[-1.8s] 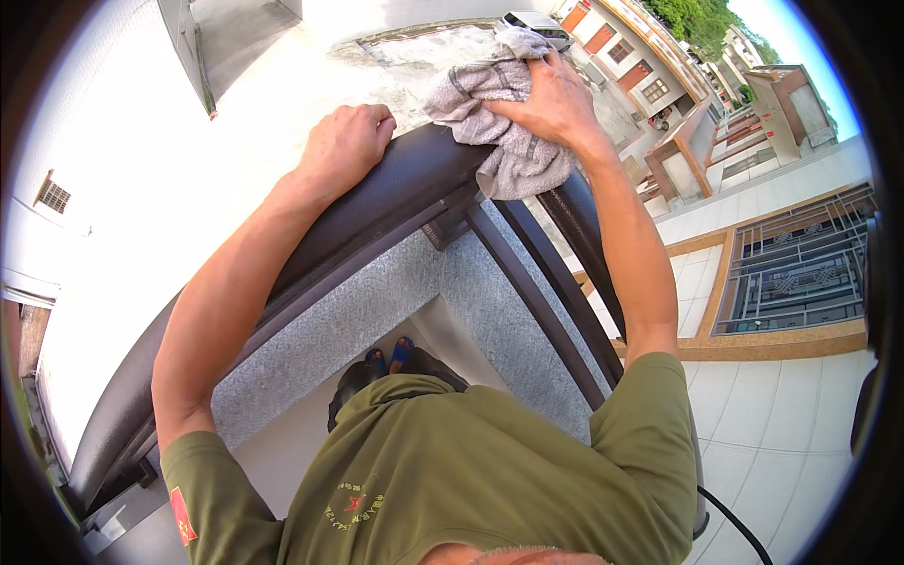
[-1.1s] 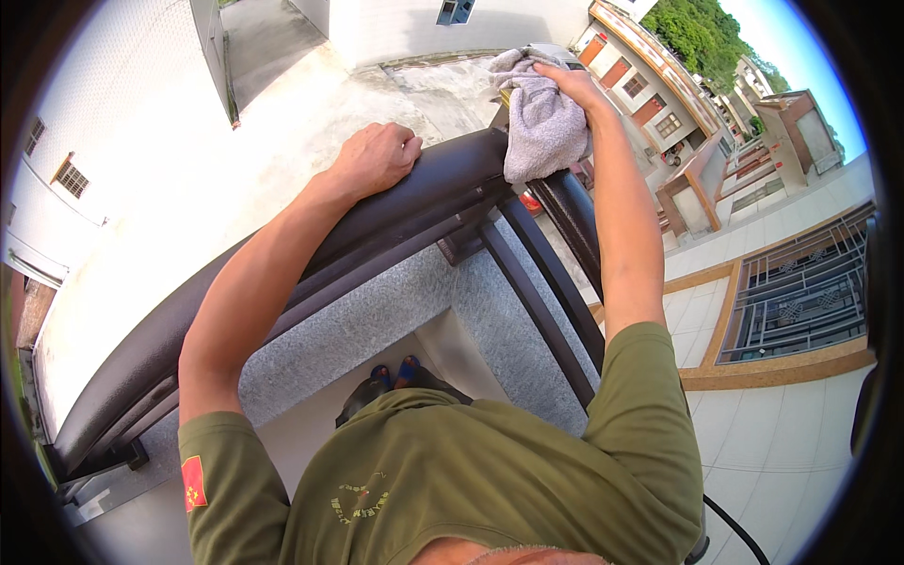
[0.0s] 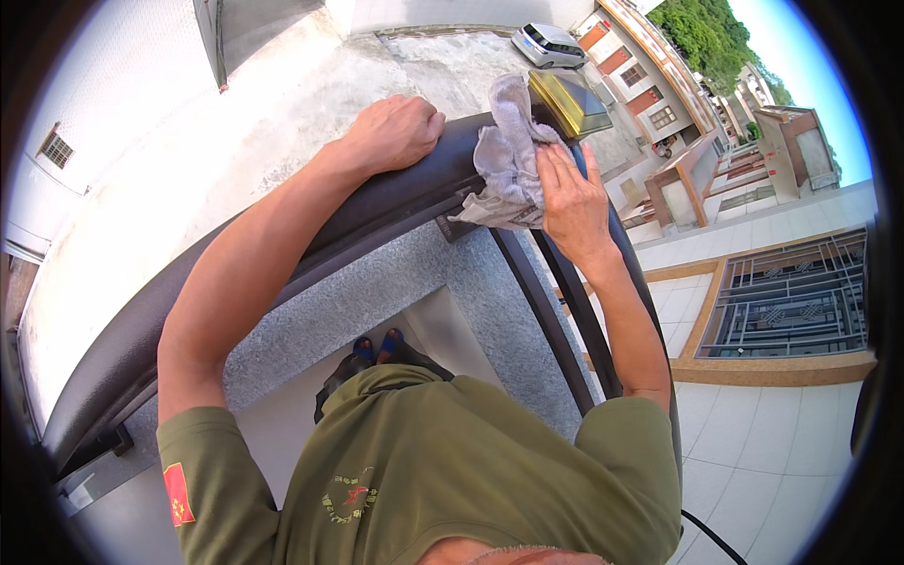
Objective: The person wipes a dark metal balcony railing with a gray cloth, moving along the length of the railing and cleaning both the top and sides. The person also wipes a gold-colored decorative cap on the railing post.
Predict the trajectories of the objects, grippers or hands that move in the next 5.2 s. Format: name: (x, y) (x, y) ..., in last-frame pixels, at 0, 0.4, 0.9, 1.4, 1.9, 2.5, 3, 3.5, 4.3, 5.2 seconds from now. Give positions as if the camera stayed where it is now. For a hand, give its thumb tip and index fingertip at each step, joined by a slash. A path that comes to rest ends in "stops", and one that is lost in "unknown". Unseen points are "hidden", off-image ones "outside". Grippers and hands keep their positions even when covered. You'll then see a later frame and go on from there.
gray cloth: (508, 158) (566, 205) (536, 142) (416, 162) (491, 175) (426, 160) (468, 149) (386, 175) (295, 209) (413, 158)
left hand: (440, 119)/(424, 131) (443, 112)/(425, 126) (431, 104)/(424, 101) (409, 58)/(418, 60) (533, 174)/(501, 81) (450, 111)/(422, 62) (521, 141)/(495, 84) (385, 219)/(383, 99) (289, 274)/(278, 148) (466, 184)/(447, 98)
right hand: (559, 183)/(544, 150) (578, 160)/(595, 159) (571, 112)/(585, 93) (386, 179)/(388, 155) (503, 105)/(500, 86) (568, 223)/(583, 183) (568, 213)/(574, 178) (572, 218)/(581, 190) (585, 212)/(582, 182) (571, 215)/(564, 186)

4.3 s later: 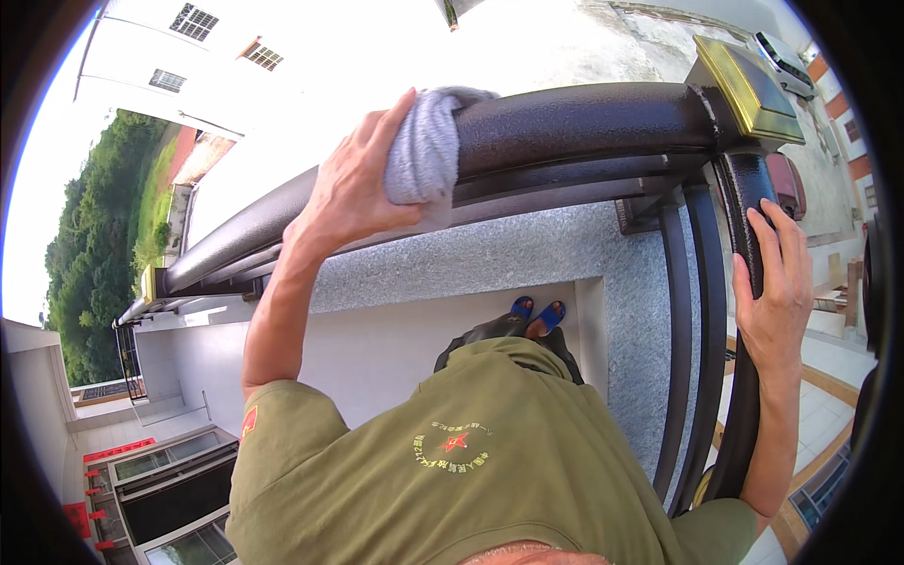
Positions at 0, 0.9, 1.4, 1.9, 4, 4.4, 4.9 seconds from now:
gray cloth: (427, 148) (563, 123) (548, 149) (312, 188) (566, 178) (455, 299) (408, 399)
left hand: (412, 205)/(411, 92) (618, 167)/(598, 60) (279, 205)/(266, 175) (209, 216)/(210, 210) (198, 220)/(199, 209) (418, 246)/(472, 210) (316, 344)/(279, 260)
right hand: (754, 255)/(757, 212) (735, 251)/(733, 207) (562, 172)/(517, 83) (264, 246)/(260, 193) (621, 153)/(617, 162) (470, 253)/(464, 78) (648, 445)/(676, 437)

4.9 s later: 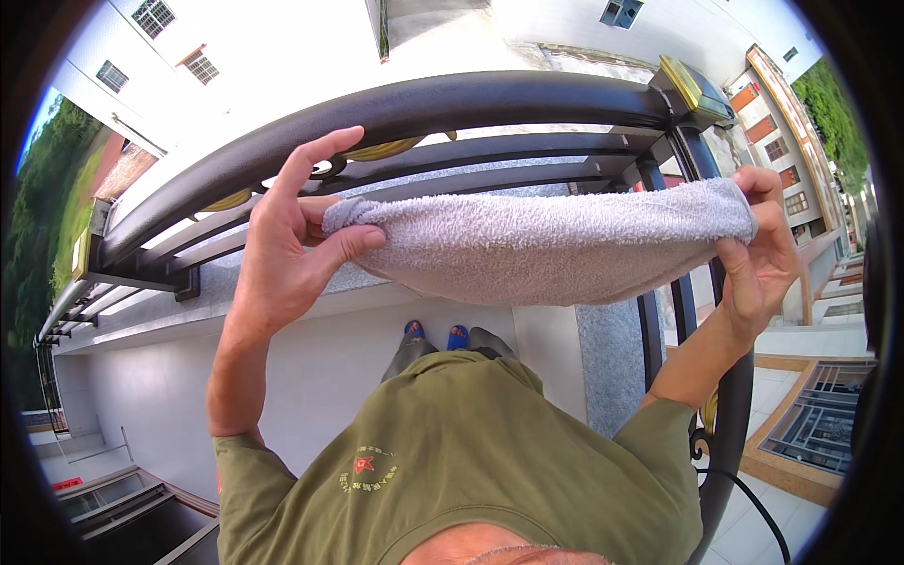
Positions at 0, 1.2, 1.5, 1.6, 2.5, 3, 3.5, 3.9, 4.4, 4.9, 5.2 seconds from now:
gray cloth: (540, 243) (271, 180) (202, 207) (222, 189) (544, 116) (273, 174) (158, 238) (149, 255) (170, 226) (380, 135) (317, 161)
left hand: (384, 224)/(356, 126) (159, 182)/(164, 173) (147, 188)/(155, 180) (145, 192)/(153, 184) (146, 190)/(154, 183) (139, 188)/(137, 175) (305, 371)/(303, 366) (337, 460)/(338, 458) (329, 401)/(327, 394) (376, 414)/(374, 409) (354, 401)/(353, 396)
right hand: (722, 229)/(732, 220) (266, 182)/(259, 131) (208, 212)/(205, 164) (246, 192)/(247, 143) (558, 118)/(537, 62) (287, 171)/(258, 113) (158, 237)/(136, 192) (124, 252)/(124, 231) (171, 217)/(155, 181) (415, 130)/(371, 73) (319, 157)/(267, 103)

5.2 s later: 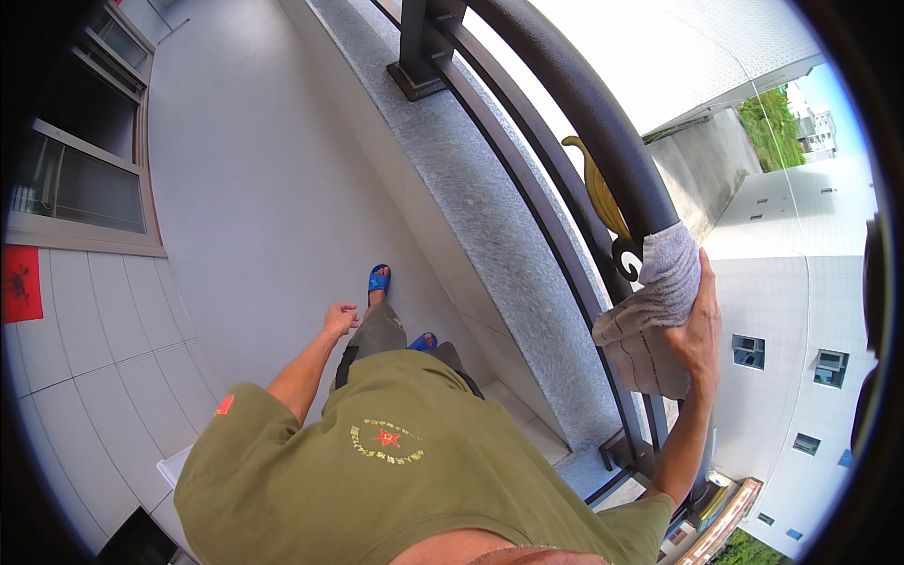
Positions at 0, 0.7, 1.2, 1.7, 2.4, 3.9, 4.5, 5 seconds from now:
gray cloth: (653, 311) (462, 35) (451, 68) (503, 127) (551, 195) (630, 370) (618, 351) (645, 381)
left hand: (352, 314)/(354, 307) (298, 312)/(300, 309) (295, 283)/(297, 278) (303, 305)/(305, 301) (307, 341)/(308, 335) (328, 301)/(330, 293) (320, 312)/(322, 307) (334, 312)/(336, 305)
right hand: (655, 309)/(702, 246) outside (453, 58)/(454, 46) (510, 140)/(518, 112) (524, 196)/(540, 166) (635, 382)/(663, 375) (629, 366)/(647, 361) (673, 391)/(681, 381)

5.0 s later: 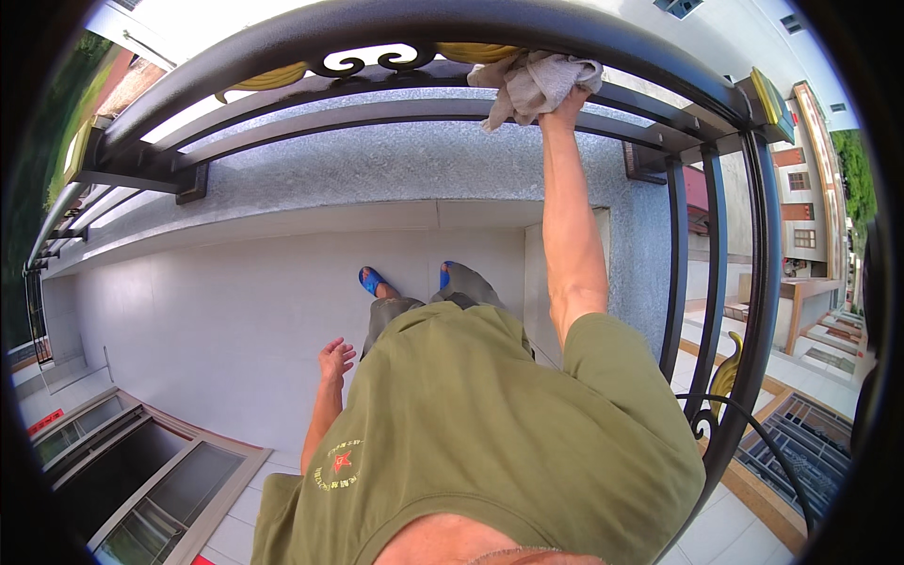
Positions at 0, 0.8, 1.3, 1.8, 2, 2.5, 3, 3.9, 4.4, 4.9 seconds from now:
gray cloth: (537, 85) (398, 97) (563, 88) (657, 128) (608, 111) (650, 145) (600, 139) (588, 140) (354, 135) (556, 107)
left hand: (343, 342)/(342, 336) (349, 356)/(348, 350) (356, 370)/(355, 365) (301, 275)/(300, 263) (241, 205)/(238, 186) (222, 32)/(227, 31) (217, 39)/(226, 39) (223, 36)/(232, 36) (234, 30)/(240, 37) (257, 27)/(266, 37)
right hand: (566, 56)/(563, 43) (440, 78)/(445, 55) (559, 96)/(579, 73) (677, 121)/(686, 112) (619, 136)/(629, 118) (667, 145)/(676, 131) (585, 144)/(593, 116) (587, 137)/(581, 117) (363, 139)/(352, 119) (568, 102)/(584, 106)

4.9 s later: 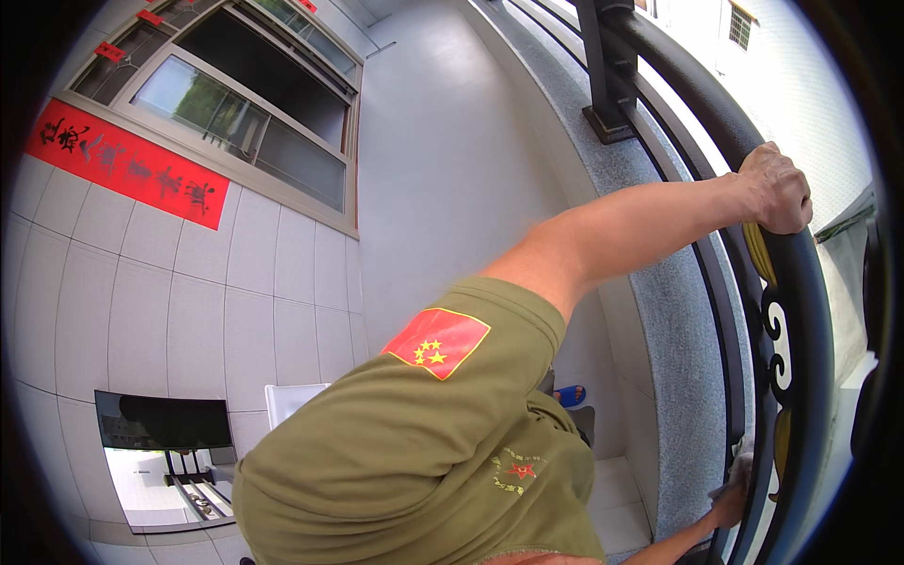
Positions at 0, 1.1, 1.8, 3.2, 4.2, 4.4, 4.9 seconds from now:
gray cloth: (739, 473) (721, 448) (726, 434) (727, 378) (633, 141) (645, 143) (727, 396)
left hand: (802, 207)/(791, 213) (808, 212)/(801, 216) (805, 210)/(792, 217) (788, 176)/(778, 160) (786, 202)/(786, 207) (797, 187)/(783, 190) (785, 161)/(779, 152)
right hand: (743, 484)/(739, 498) (720, 469)/(752, 446) (714, 452)/(749, 431) (714, 382)/(744, 363) (620, 127)/(631, 115) (643, 162)/(656, 147) (719, 403)/(741, 391)

